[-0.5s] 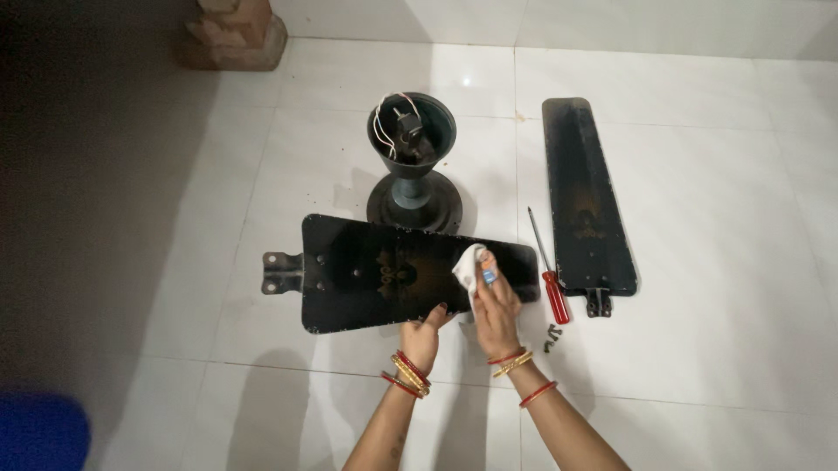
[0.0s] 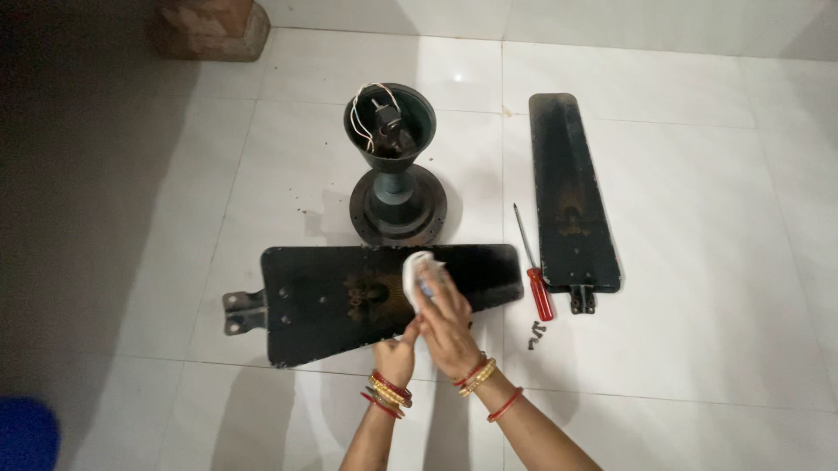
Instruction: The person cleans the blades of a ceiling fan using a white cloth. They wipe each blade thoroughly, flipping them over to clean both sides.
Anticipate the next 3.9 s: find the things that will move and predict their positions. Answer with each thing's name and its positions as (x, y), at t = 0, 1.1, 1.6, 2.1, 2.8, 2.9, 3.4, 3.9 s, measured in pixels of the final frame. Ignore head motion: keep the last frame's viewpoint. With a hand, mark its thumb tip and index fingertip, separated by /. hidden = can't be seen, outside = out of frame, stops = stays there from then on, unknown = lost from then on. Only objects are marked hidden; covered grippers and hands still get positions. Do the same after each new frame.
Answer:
black fan blade: (381, 296) (388, 267) (367, 268) (360, 274) (354, 266) stops
white cloth: (416, 275) (510, 246) (472, 256) (444, 272) (468, 267) (481, 267) (395, 265) (480, 257)
left hand: (417, 324)/(417, 321) (421, 301)/(413, 304) (402, 301)/(397, 323) (387, 306)/(387, 294) (382, 297)/(381, 284) stops
right hand: (429, 305)/(435, 268) (490, 262)/(505, 238) (459, 280)/(477, 247) (443, 302)/(451, 270) (454, 292)/(467, 261) (466, 287)/(482, 261) (393, 303)/(398, 265) (465, 276)/(479, 252)

